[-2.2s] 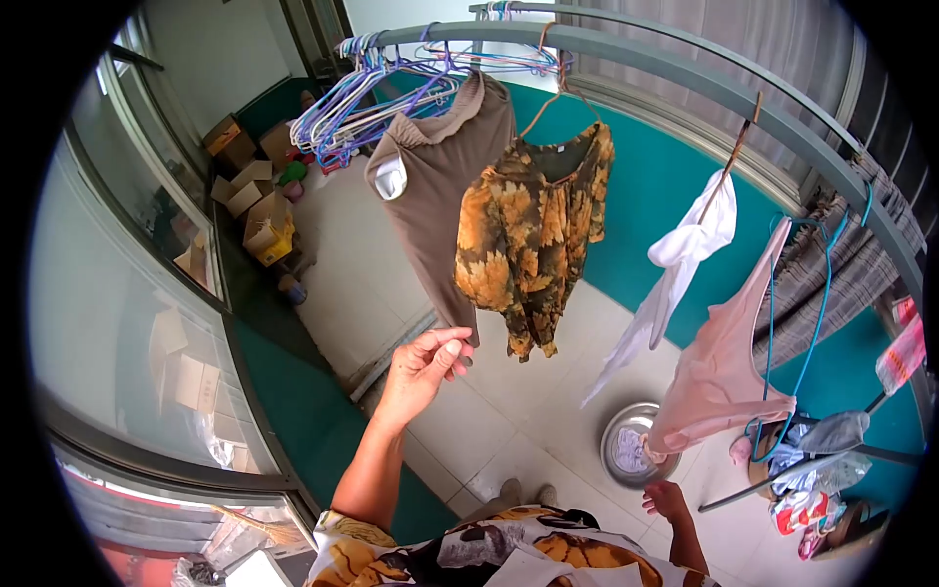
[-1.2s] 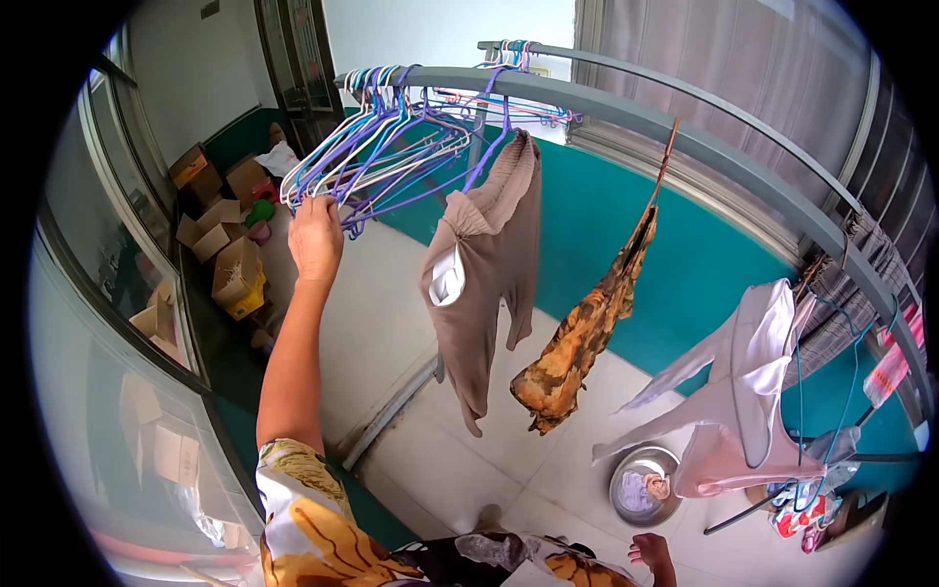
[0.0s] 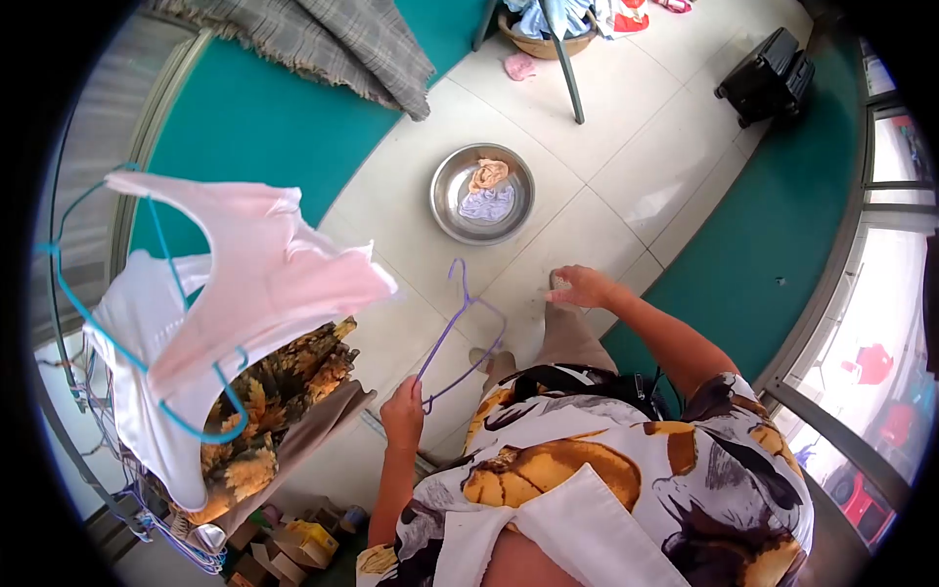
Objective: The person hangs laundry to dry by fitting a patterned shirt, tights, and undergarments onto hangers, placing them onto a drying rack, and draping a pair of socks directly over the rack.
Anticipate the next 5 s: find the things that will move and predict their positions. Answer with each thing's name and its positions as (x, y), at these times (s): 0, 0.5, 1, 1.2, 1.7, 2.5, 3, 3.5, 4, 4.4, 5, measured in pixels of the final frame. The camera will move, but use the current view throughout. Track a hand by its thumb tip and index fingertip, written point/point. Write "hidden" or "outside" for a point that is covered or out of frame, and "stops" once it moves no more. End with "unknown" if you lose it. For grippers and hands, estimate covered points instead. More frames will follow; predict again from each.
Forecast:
purple plastic hanger: (462, 338) (590, 234) (616, 215) (620, 223) (593, 182) (521, 21) (455, 10) (464, 33) (331, 77) (390, 44) outside
peach underwear: (489, 175) (489, 175) (489, 175) (490, 173) (484, 166) (457, 183) (437, 253) (380, 141) (431, 157) (450, 145) (414, 152)
left hand: (417, 385)/(414, 380) (491, 250)/(490, 242) (484, 193)/(474, 192) (483, 167)/(472, 168) (475, 167)/(475, 168) (353, 246)/(361, 238) (338, 347)/(360, 297) (274, 187)/(292, 129) (350, 226)/(342, 222) (490, 195)/(483, 190) (266, 401)/(277, 363)
right hand: (550, 298)/(560, 275) (601, 200)/(602, 217) (632, 210)/(632, 215) (632, 222)/(634, 226) (602, 191)/(600, 193) (532, 52)/(532, 53) (466, 40)/(463, 35) (498, 126)/(470, 72) (356, 64)/(389, 54) outside/(430, 16) outside

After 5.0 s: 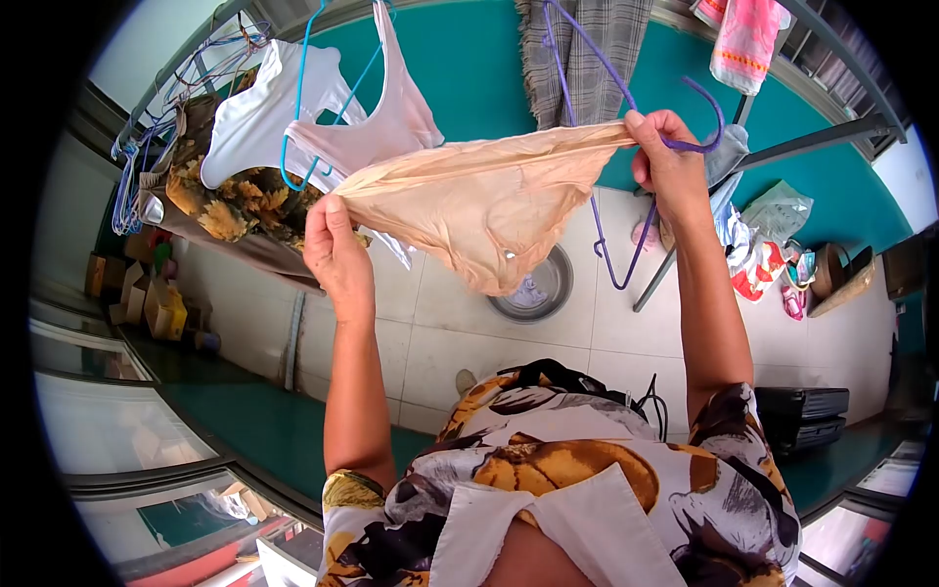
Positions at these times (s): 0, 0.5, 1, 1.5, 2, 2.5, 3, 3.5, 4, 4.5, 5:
purple plastic hanger: (616, 132) (610, 145) (614, 141) (616, 127) (623, 159) (563, 196) (622, 123) (626, 179) (528, 183) (589, 157) (653, 195)
peach underwear: (491, 198) (489, 199) (509, 231) (545, 200) (522, 234) (511, 207) (520, 182) (529, 221) (487, 247) (553, 206) (515, 217)
left hand: (334, 198)/(353, 195) (369, 169)/(389, 166) (397, 159)/(417, 166) (447, 265)/(442, 271) (457, 205)/(494, 209) (448, 142)/(478, 140) (409, 168)/(406, 190) (461, 214)/(445, 194) (505, 209)/(505, 160) (541, 253)/(548, 253) (401, 206)/(397, 198)
right hand: (631, 115)/(641, 139) (613, 130)/(627, 146) (625, 120)/(631, 134) (617, 80)/(621, 99) (608, 98)/(606, 113) (536, 220)/(550, 213) (591, 124)/(597, 121) (602, 175)/(609, 164) (510, 202)/(524, 189) (562, 123)/(571, 133) (630, 179)/(635, 178)

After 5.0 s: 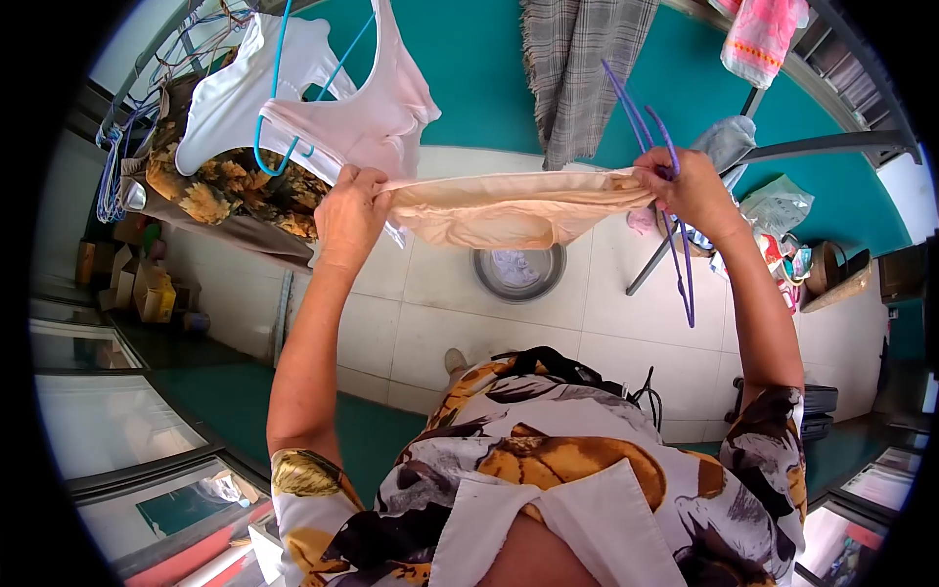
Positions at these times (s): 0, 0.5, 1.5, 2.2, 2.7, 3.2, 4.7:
purple plastic hanger: (663, 188) (647, 228) (538, 215) (641, 132) (627, 155) (618, 184) (745, 196)
peach underwear: (514, 205) (501, 213) (449, 220) (519, 166) (514, 161) (424, 296) (401, 237)
left hand: (388, 189)/(384, 180) (406, 129)/(426, 128) (358, 123)/(392, 119) (370, 228)/(371, 220) (361, 192)/(379, 187) (339, 166)/(379, 158) (242, 69)/(312, 54)
right hand: (640, 169)/(645, 168) (627, 201)/(628, 200) (526, 218)/(530, 222) (637, 110)/(624, 105) (656, 68)/(637, 68) (588, 212)/(580, 171) (836, 187)/(804, 110)

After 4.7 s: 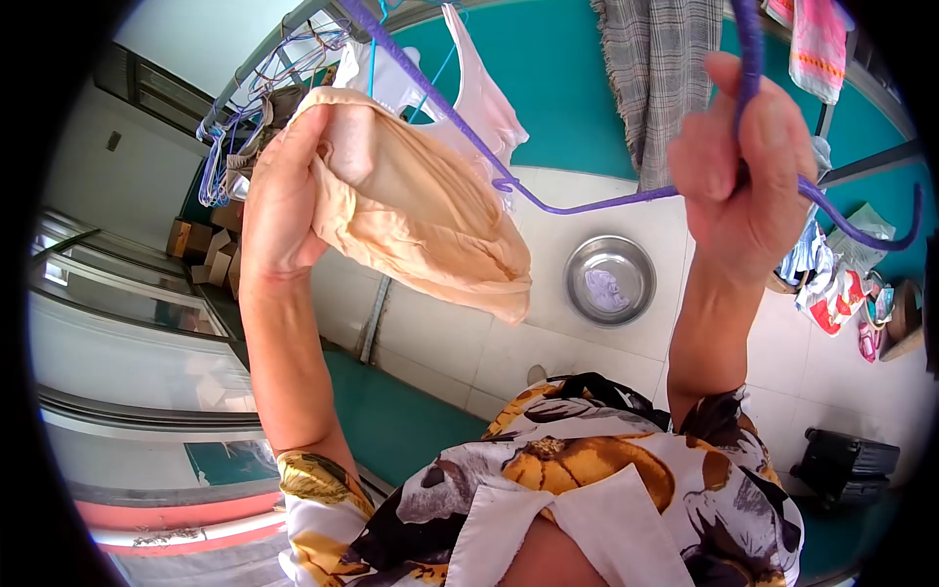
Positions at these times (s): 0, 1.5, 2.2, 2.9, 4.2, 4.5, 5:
purple plastic hanger: (660, 147) (461, 188) (362, 266) (244, 267) (214, 127) hidden hidden
peach underwear: (418, 213) (490, 241) (378, 338) (268, 315) (231, 143) hidden hidden
left hand: (312, 107)/(355, 97) (346, 258)/(347, 245) (312, 339)/(317, 339) (222, 311)/(224, 310) (211, 150)/(213, 152) (222, 166)/(222, 166) (337, 300)/(336, 306)
right hand: (773, 112)/(700, 44) (455, 176)/(469, 179) (460, 183)/(463, 178) (604, 240)/(606, 245) (564, 359)/(565, 365) (569, 360)/(567, 373) (623, 380)/(621, 387)

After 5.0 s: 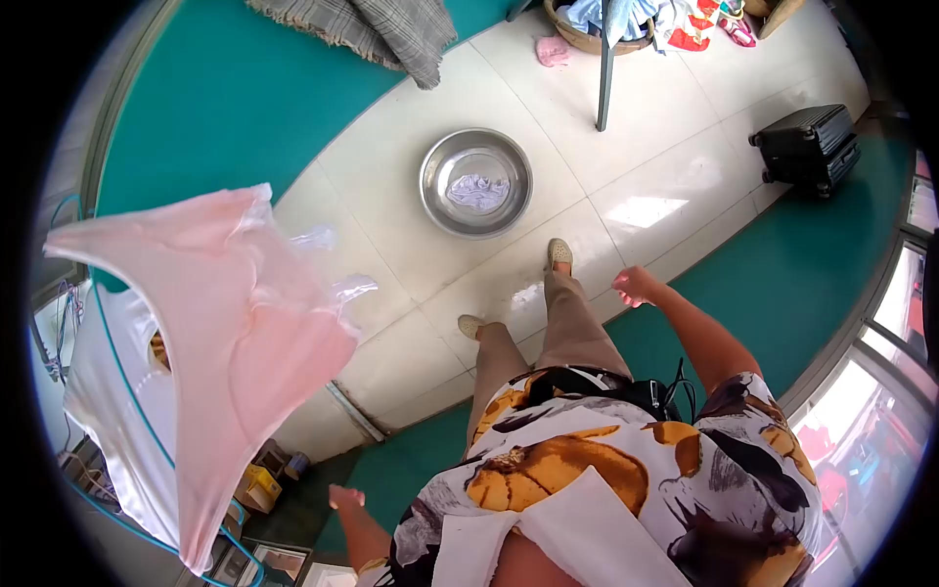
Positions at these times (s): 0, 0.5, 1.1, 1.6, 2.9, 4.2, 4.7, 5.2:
lavender underwear: (477, 191) (477, 191) (469, 190) (502, 234) (435, 93) (423, 148) (475, 207) (438, 169)
left hand: (331, 479)/(335, 479) (463, 328)/(459, 330) (453, 318)/(456, 320) (484, 216)/(500, 216) (198, 181)/(225, 67) (481, 201)/(446, 136) (407, 364)/(568, 251) (483, 171)/(472, 167)
right hand: (613, 285)/(615, 290) (536, 197)/(540, 197) (493, 210)/(491, 209) (531, 240)/(525, 231) (486, 141)/(471, 95) (448, 81)/(381, 63) (178, 355)/(350, 19) (358, 164)/(380, 149)

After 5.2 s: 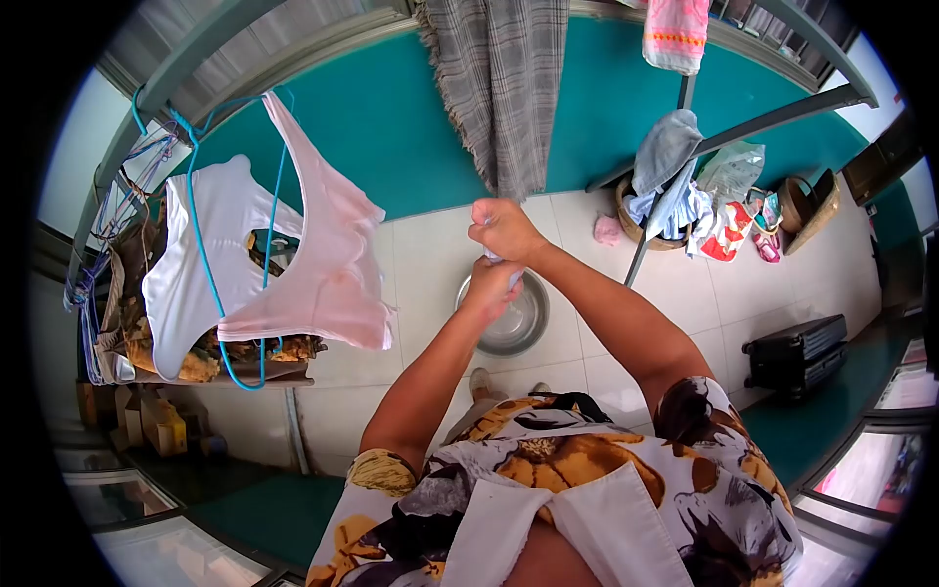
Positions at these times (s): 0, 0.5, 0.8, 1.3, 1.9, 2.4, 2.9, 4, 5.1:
lavender underwear: (499, 258) (519, 227) (511, 246) (483, 230) (483, 233) (538, 244) (607, 263) (594, 257) (604, 242)
left hand: (522, 264)/(517, 261) (503, 224)/(542, 238) (501, 263)/(547, 259) (518, 238)/(516, 237) (501, 239)/(482, 237) (541, 256)/(517, 201) (607, 281)/(600, 231) (517, 233)/(563, 197) (575, 214)/(577, 204)
right hand: (472, 230)/(486, 229) (564, 160)/(483, 164) (479, 227)/(531, 204) (462, 205)/(479, 208) (470, 204)/(479, 211) (567, 199)/(558, 188) (623, 255)/(621, 223) (703, 184)/(689, 176) (699, 233)/(697, 226)

